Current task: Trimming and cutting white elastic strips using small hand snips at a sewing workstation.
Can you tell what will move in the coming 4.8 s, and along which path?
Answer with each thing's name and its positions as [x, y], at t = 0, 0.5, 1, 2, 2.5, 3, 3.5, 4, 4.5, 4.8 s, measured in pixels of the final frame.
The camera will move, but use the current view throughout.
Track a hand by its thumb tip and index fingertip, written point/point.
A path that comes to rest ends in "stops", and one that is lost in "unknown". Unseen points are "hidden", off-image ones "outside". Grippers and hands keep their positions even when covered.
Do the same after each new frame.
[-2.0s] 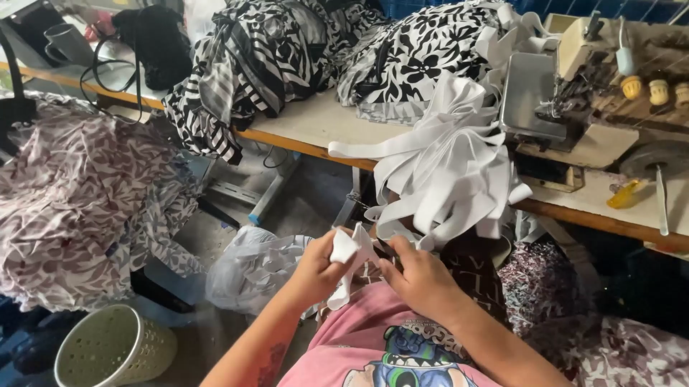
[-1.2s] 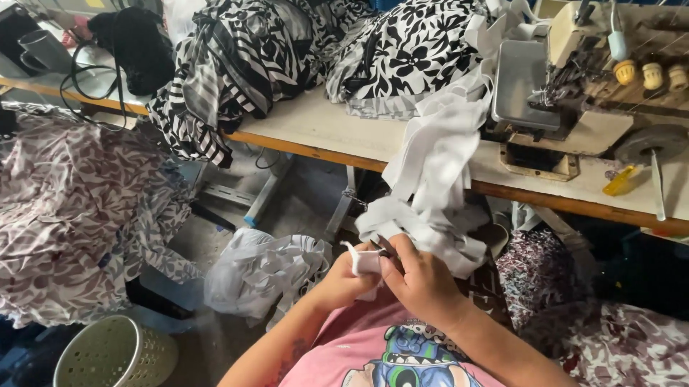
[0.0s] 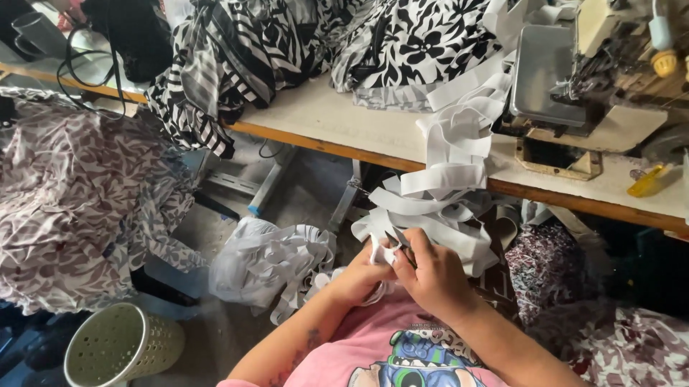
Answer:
small thread snips: [402, 246] [408, 249] [401, 264] [389, 251] [405, 266] [407, 265] [399, 271] [405, 262] [419, 246] [396, 260]
bunch of white elastic loops: [380, 255] [376, 265] [361, 263] [358, 285] [360, 280] [365, 280] [354, 278] [370, 279] [361, 277] [337, 278]
left hand: [403, 272]/[406, 255] [392, 278]/[390, 260] [359, 272]/[356, 258] [356, 286]/[373, 268] [359, 282]/[347, 282] [370, 281]/[380, 274] [352, 276]/[362, 265] [386, 286]/[385, 272] [363, 276]/[356, 257] [337, 267]/[330, 254]
right hand: [399, 252]/[405, 244] [399, 255]/[403, 253] [397, 274]/[403, 265] [385, 259]/[388, 243] [392, 280]/[400, 258] [401, 275]/[406, 262] [387, 287]/[397, 267] [398, 272]/[401, 259] [411, 261]/[410, 250] [385, 271]/[391, 260]

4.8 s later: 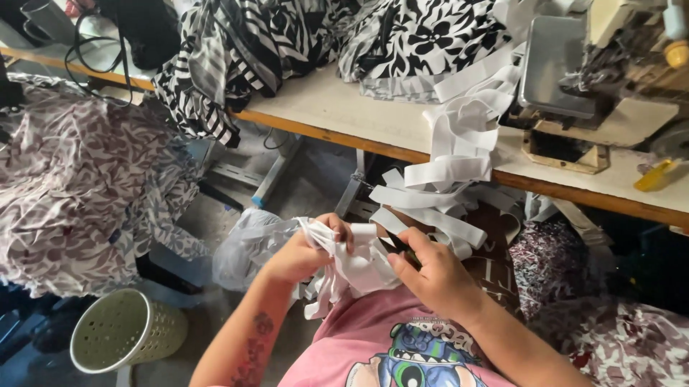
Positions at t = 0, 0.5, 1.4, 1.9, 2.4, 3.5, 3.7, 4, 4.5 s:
small thread snips: [403, 248] [359, 259] [372, 253] [346, 253] [355, 250] [362, 255] [388, 239] [446, 217] [485, 227]
bunch of white elastic loops: [344, 263] [313, 265] [326, 271] [317, 278] [333, 274] [329, 287] [321, 271] [254, 129] [288, 99]
left hand: [344, 253]/[337, 240] [322, 261]/[316, 252] [320, 264]/[321, 250] [323, 275]/[322, 253] [351, 276]/[350, 265] [341, 285]/[339, 273] [322, 261]/[320, 251] [266, 122]/[252, 112] [375, 54]/[359, 36]
right hand: [392, 259]/[398, 248] [354, 273]/[361, 263] [366, 263]/[372, 252] [341, 264]/[350, 253] [354, 256]/[358, 248] [366, 263]/[375, 262] [383, 252]/[388, 246] [439, 222]/[439, 215] [476, 232]/[474, 230]

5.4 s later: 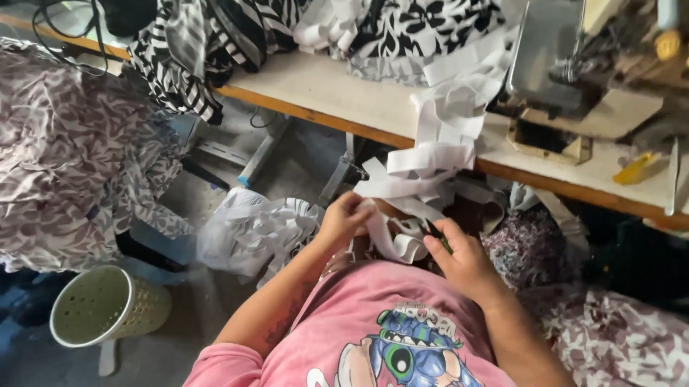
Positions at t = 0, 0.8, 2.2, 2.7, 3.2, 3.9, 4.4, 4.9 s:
small thread snips: [440, 239] [378, 210] [381, 226] [392, 211] [376, 219] [370, 211] [372, 212] [356, 194]
bunch of white elastic loops: [382, 228] [347, 222] [339, 237] [362, 227] [339, 219] [353, 238] [298, 232] [263, 217]
left hand: [371, 209]/[365, 203] [364, 241]/[358, 214] [348, 234]/[355, 226] [377, 243]/[384, 216] [353, 224]/[351, 199] [355, 232]/[361, 223] [289, 217]/[304, 202] [275, 215]/[278, 206]
right hand: [428, 241]/[430, 235] [367, 212]/[374, 210] [377, 236]/[383, 227] [387, 218]/[393, 218] [368, 232]/[381, 227] [370, 218]/[374, 216] [361, 215]/[368, 209] [347, 205]/[353, 200]

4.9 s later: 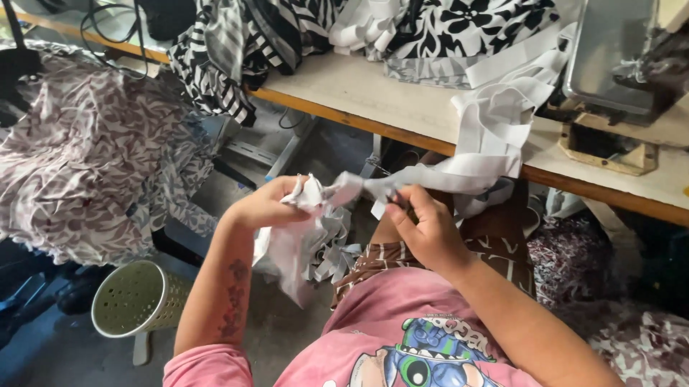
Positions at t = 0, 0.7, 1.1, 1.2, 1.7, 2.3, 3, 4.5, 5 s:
small thread snips: [398, 200] [338, 205] [354, 208] [355, 201] [366, 216] [360, 243] [377, 199] [364, 225] [370, 220]
bunch of white elastic loops: [301, 220] [309, 238] [342, 238] [345, 234] [336, 241] [339, 260] [334, 255] [336, 245] [334, 214]
left hand: [314, 219]/[316, 210] [321, 238]/[320, 213] [348, 222]/[351, 212] [351, 221]/[354, 208] [337, 232]/[337, 219] [343, 262]/[346, 251] [322, 263]/[336, 242] [327, 246]/[335, 221] [338, 215]/[353, 191]
right hand: [388, 210]/[395, 206] [334, 211]/[343, 205] [347, 212]/[353, 202] [353, 208]/[357, 200] [364, 222]/[371, 214] [351, 247]/[351, 233] [368, 210]/[370, 210] [350, 236]/[350, 232] [349, 230]/[355, 221]

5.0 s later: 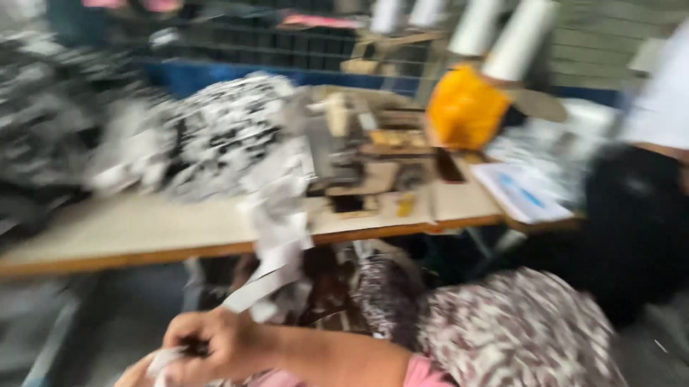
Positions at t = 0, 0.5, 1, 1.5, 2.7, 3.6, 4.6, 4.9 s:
small thread snips: [194, 347] [276, 335] [325, 328] [358, 323] [328, 326] [235, 315] [250, 321] [229, 345]
bunch of white elastic loops: [164, 368] [137, 318] [62, 202] [105, 157] stops
bunch of white elastic loops: hidden hidden hidden hidden outside [204, 357] [185, 359] [195, 381]
left hand: [162, 365]/[174, 326] [163, 334]/[157, 302] [79, 173]/[48, 155] [138, 77]/[76, 50] outside/[150, 385] [211, 357]/[208, 357] [180, 363]/[188, 360] outside
right hand: [172, 372]/[176, 358] [277, 291]/[280, 291] [331, 294]/[328, 288] [333, 294]/[329, 303] [312, 299]/[308, 301] [231, 328]/[231, 325] [242, 330]/[242, 325] [223, 357]/[233, 347]

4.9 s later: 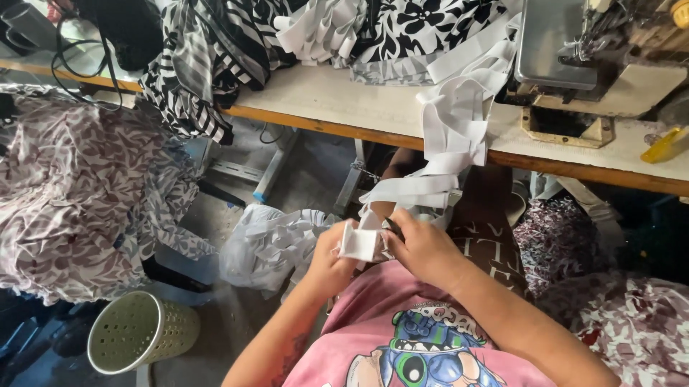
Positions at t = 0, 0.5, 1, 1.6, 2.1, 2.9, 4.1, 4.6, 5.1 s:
small thread snips: [393, 227] [411, 207] [394, 219] [382, 223] [398, 206] [373, 228] hidden hidden hidden
bunch of white elastic loops: [362, 242] [367, 229] [359, 244] [363, 257] [358, 253] [345, 256] [358, 242] hidden hidden
left hand: [356, 248]/[358, 247] [368, 236]/[373, 229] [369, 251]/[378, 223] [373, 251]/[381, 249] [356, 244]/[389, 225] [347, 246]/[354, 232] [352, 239]/[360, 239] unknown
right hand: [387, 234]/[395, 230] [410, 219]/[406, 214] [388, 225]/[394, 221] [375, 226]/[380, 219] [391, 214]/[394, 211] [369, 234]/[376, 225] [370, 236]/[372, 227] [376, 235]/[376, 218] [380, 231]/[374, 236]

